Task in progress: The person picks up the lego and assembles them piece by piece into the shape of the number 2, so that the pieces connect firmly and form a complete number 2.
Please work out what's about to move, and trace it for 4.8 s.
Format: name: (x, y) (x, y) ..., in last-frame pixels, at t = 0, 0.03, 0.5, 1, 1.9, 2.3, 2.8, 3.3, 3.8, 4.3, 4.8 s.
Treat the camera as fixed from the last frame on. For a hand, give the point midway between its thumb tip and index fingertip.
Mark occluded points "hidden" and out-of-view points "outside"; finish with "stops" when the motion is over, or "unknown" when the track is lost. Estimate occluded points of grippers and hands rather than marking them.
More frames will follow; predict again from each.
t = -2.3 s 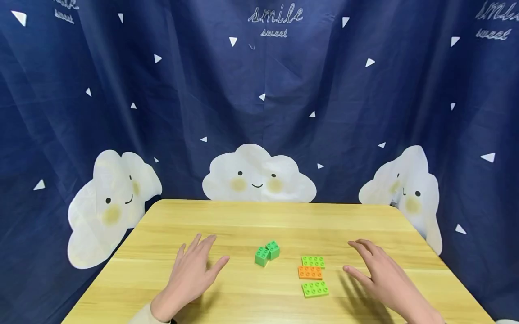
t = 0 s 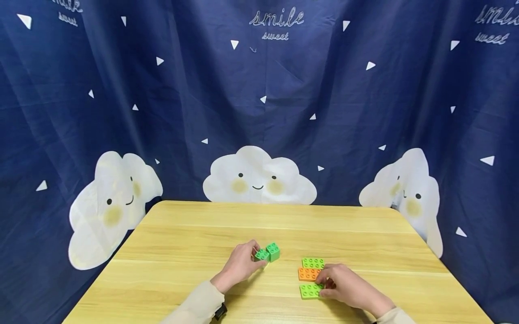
green 2x2 lego brick: (262, 257) (262, 257) (262, 265) (263, 272) (262, 273) (264, 272) (271, 273) (273, 276) (275, 280) stops
lime green 2x4 lego plate: (312, 291) (312, 291) (304, 292) (290, 291) (280, 288) stops
left hand: (262, 260) (262, 261) (260, 269) (262, 275) (262, 277) (263, 275) (269, 275) (272, 279) (273, 281) stops
right hand: (315, 292) (314, 292) (306, 294) (294, 295) (283, 293) stops

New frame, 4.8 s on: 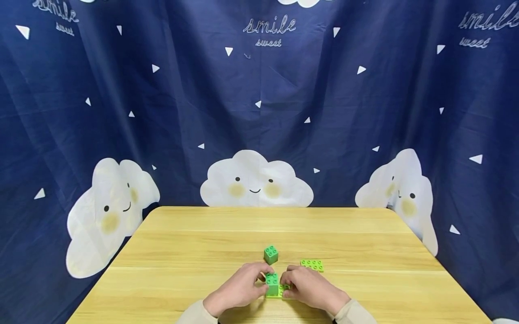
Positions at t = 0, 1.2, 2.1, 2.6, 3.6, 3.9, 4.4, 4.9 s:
right hand: (280, 295) (278, 291) (270, 284) (272, 286) (275, 288) stops

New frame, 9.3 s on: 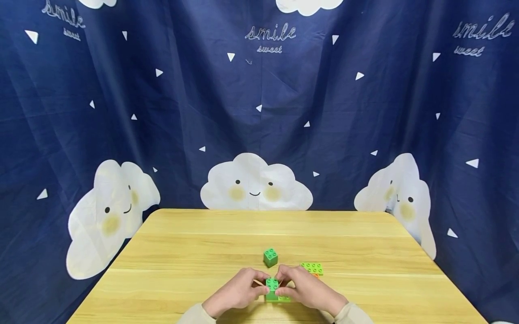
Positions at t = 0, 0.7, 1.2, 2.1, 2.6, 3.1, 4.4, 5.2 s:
right hand: (274, 292) (273, 289) (280, 273) (308, 253) (315, 256) (317, 264) (316, 272) (316, 272)

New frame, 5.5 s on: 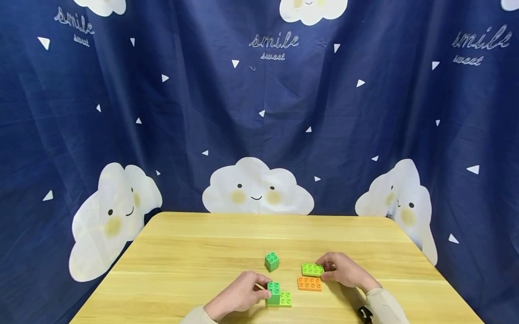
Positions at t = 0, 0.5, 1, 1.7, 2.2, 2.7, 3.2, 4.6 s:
lime green 2x4 lego plate: (313, 269) (312, 266) (310, 264) (307, 263) (301, 262) (296, 266) (291, 266) (282, 276)
left hand: (271, 292) (273, 295) (272, 292) (271, 280) (270, 272) (271, 272) (271, 272) (275, 280)
right hand: (317, 273) (317, 270) (315, 267) (312, 266) (307, 266) (300, 269) (296, 270) (286, 281)

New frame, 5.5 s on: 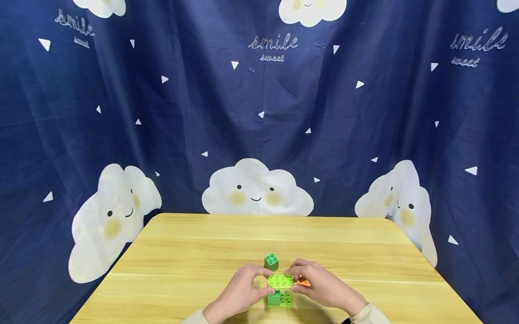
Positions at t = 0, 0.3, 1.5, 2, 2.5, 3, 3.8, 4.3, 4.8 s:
left hand: (275, 285) (274, 285) (274, 289) (273, 291) (273, 292) (273, 292) (275, 293) stops
right hand: (285, 286) (285, 285) (286, 288) (284, 289) (284, 290) (284, 290) (278, 293) stops

